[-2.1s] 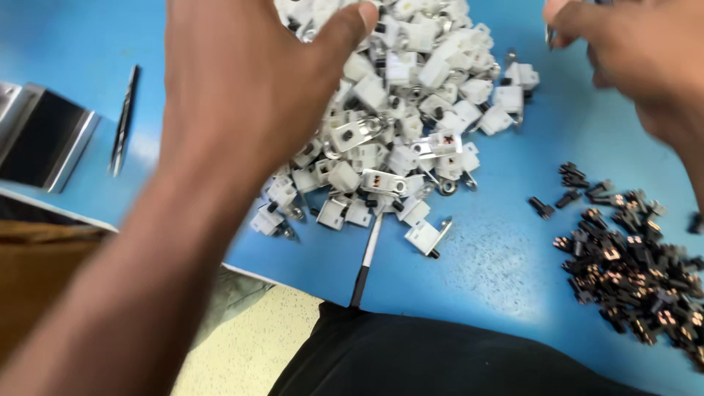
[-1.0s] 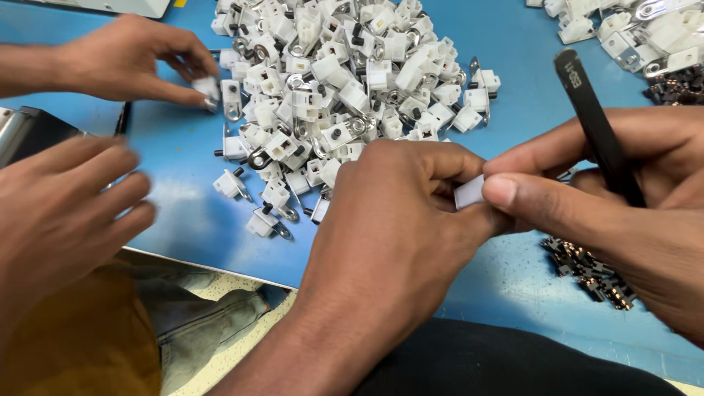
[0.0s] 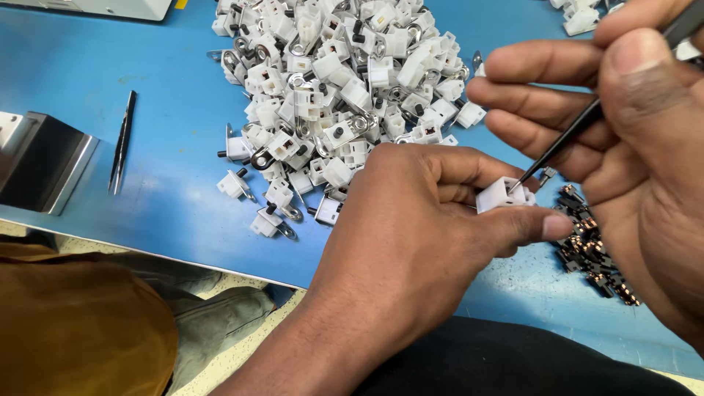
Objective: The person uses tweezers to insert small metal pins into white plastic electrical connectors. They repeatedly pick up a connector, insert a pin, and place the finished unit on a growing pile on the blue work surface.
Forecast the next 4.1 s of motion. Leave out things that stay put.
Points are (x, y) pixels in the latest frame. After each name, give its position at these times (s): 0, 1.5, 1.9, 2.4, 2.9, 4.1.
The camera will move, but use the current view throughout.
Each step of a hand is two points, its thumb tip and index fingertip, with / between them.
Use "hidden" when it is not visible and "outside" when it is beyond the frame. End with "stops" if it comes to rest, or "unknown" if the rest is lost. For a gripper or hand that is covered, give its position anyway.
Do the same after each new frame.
black tweezers: (594, 112) (648, 174) (592, 162) outside outside hidden
white plastic connector: hidden (502, 254) (533, 221) (561, 170) (595, 201) (343, 54)
left hand: (555, 227)/(523, 229) (557, 285)/(522, 264) (611, 249)/(569, 228) (617, 184)/(576, 175) (670, 237)/(603, 224) (393, 71)/(356, 37)
right hand: (638, 44)/(576, 46) (573, 192)/(585, 191) (567, 199)/(585, 183) (604, 177)/(616, 158) outside/(687, 56) (573, 21)/(572, 27)

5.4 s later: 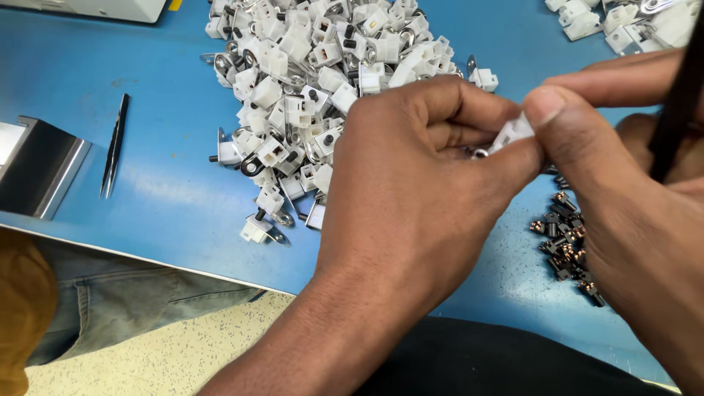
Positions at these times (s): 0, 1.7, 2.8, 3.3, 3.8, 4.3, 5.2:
black tweezers: (680, 105) hidden (660, 59) (577, 154) (554, 105) (623, 52) (611, 54)
white plastic connector: hidden hidden (493, 140) (474, 156) (471, 155) (533, 143) (471, 110)
black pin with copper contacts: hidden hidden (510, 120) (486, 148) (480, 147) (540, 136) hidden
left hand: (546, 136)/(521, 139) (292, 31)/outside (516, 161)/(475, 88) (519, 164)/(484, 85) (505, 168)/(486, 84) (568, 165)/(539, 58) (487, 131)/(452, 43)
right hand: (562, 112)/(567, 111) (544, 23)/outside (541, 84)/(547, 75) (512, 148)/(498, 124) (532, 142)/(514, 117) (622, 53)/(576, 32) outside/(570, 31)

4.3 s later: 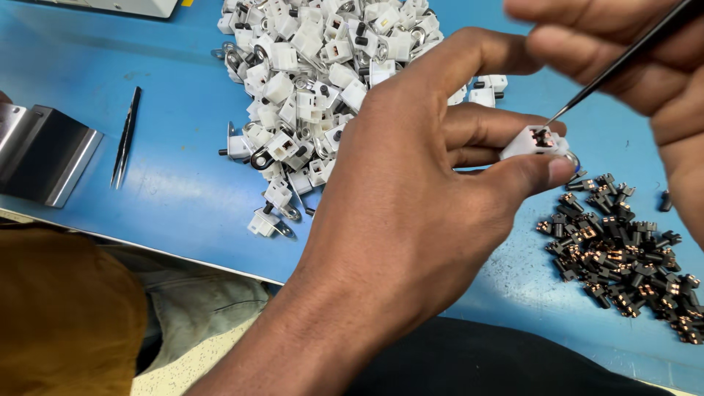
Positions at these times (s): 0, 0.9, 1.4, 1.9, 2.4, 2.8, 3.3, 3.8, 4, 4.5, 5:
black tweezers: (627, 57) (616, 59) (605, 14) (551, 72) (670, 172) (654, 161) (608, 130) (558, 125) (529, 83) (434, 121) (519, 138)
white plastic connector: (535, 144) (474, 111) (372, 36) hidden hidden hidden hidden hidden hidden hidden hidden
white plastic connector: hidden hidden hidden (495, 91) (507, 210) (537, 179) (472, 127) (420, 144) (412, 142) (378, 145) hidden
black pin with copper contacts: hidden hidden hidden hidden hidden (678, 156) (510, 108) (436, 135) (429, 134) hidden hidden
left hand: (568, 166)/(542, 61) (490, 132)/(458, 45) (388, 55)/(388, 32) (455, 124)/(447, 31) (520, 232)/(517, 205) (560, 199)/(552, 177) (496, 132)/(486, 123) (428, 156)/(431, 142) (416, 157)/(420, 145) (374, 159)/(379, 146) (269, 43)/outside
right hand: (625, 58)/(580, 36) (625, 3)/(576, 34) (579, 23)/(590, 26) (525, 117)/(517, 135) (625, 204)/(641, 193) (643, 161)/(646, 156) (540, 133)/(549, 119) (548, 21)/(517, 24) (546, 49)/(511, 35) (453, 94)/(431, 97) (520, 16)/(523, 28)

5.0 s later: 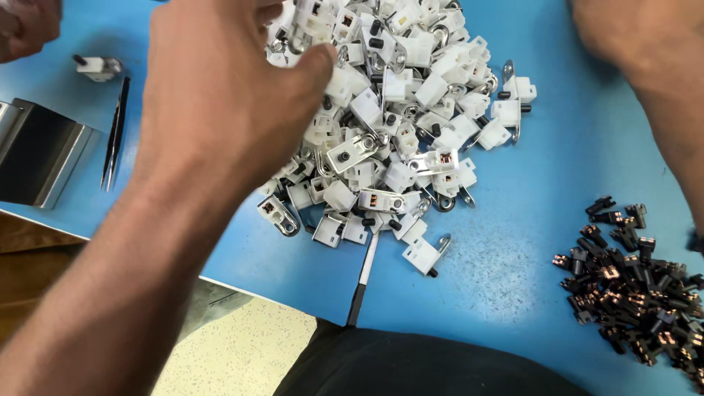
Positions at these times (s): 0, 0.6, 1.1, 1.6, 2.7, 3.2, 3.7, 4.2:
black tweezers: (649, 190) outside outside outside (700, 86) (675, 138) (649, 192) (633, 173)
white plastic connector: hidden (543, 251) (610, 244) (592, 221) (462, 136) hidden hidden hidden
white plastic connector: hidden hidden hidden hidden hidden hidden (541, 255) (531, 230)
left hand: (324, 47)/outside (550, 295)/(526, 257) (647, 303)/(625, 231) (618, 264)/(590, 224) (484, 160)/(479, 129) (361, 48)/outside (582, 287)/(562, 249) (576, 269)/(539, 222)
right hand: (627, 6)/(624, 20) (665, 217)/(659, 218) outside/(689, 174) (660, 260)/(659, 211) outside/(687, 53) outside/(609, 19) (606, 219)/(603, 224) (591, 204)/(611, 194)

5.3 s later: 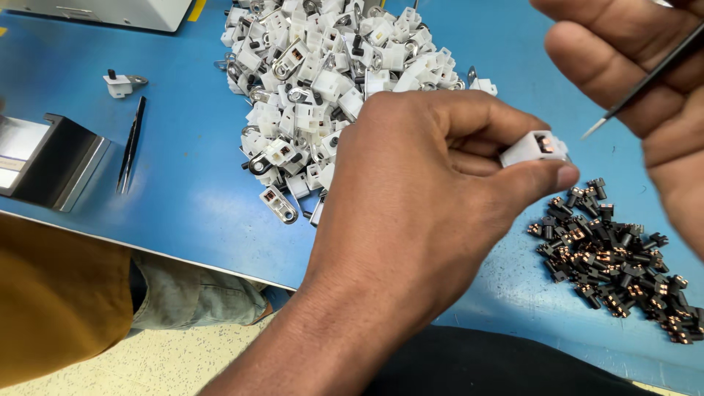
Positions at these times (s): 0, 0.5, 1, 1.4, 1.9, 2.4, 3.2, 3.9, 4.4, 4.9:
black tweezers: (649, 77) (610, 72) (613, 60) (614, 53) (624, 159) (630, 158) (554, 120) (559, 109) (612, 31) (553, 165)
white plastic connector: (532, 150) (523, 165) (314, 39) hidden hidden hidden hidden hidden hidden hidden
white plastic connector: hidden hidden (599, 31) (510, 103) (472, 210) (478, 187) (478, 139) (524, 137) (330, 62) hidden
white plastic connector: hidden hidden hidden hidden hidden hidden hidden hidden (611, 59) (478, 174)
left hand: (567, 168)/(549, 159) (554, 175)/(534, 154) (331, 47)/(310, 41) (469, 126)/(442, 93) (492, 227)/(486, 213) (503, 203)/(488, 190) (505, 140)/(498, 123) (552, 163)/(538, 141) (353, 77)/(333, 51) (518, 169)/(503, 194)
right hand: (702, 47)/(624, 30) (591, 84)/(540, 80) (583, 11)/(590, 23) (537, 116)/(536, 98) (608, 191)/(596, 174) (608, 181)/(609, 175) (541, 80)/(539, 84) (595, 48)/(500, 58) (606, 49)/(609, 34) (519, 188)/(518, 133)

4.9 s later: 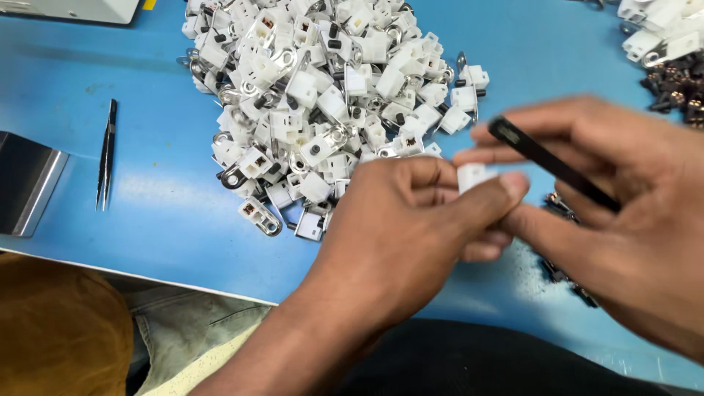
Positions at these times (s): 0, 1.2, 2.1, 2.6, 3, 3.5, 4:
black tweezers: (556, 165) (667, 102) (651, 88) (581, 101) (569, 77) (559, 58) (605, 175)
white plastic connector: (475, 178) (511, 191) (526, 180) (490, 161) hidden hidden hidden
white plastic connector: hidden hidden hidden hidden hidden (487, 114) (479, 258)
black pin with copper contacts: hidden (554, 154) (541, 173) hidden hidden hidden hidden
left hand: (522, 180)/(503, 200) (548, 222)/(530, 206) (564, 210)/(543, 200) (528, 168)/(510, 149) (291, 35)/(245, 44) (515, 135)/(477, 103) (462, 253)/(492, 235)
right hand: (520, 190)/(518, 130) (541, 185)/(543, 145) (683, 67)/(622, 21) (681, 29)/(568, 55) outside/(564, 0) (546, 104)/(524, 126) (556, 210)/(559, 189)

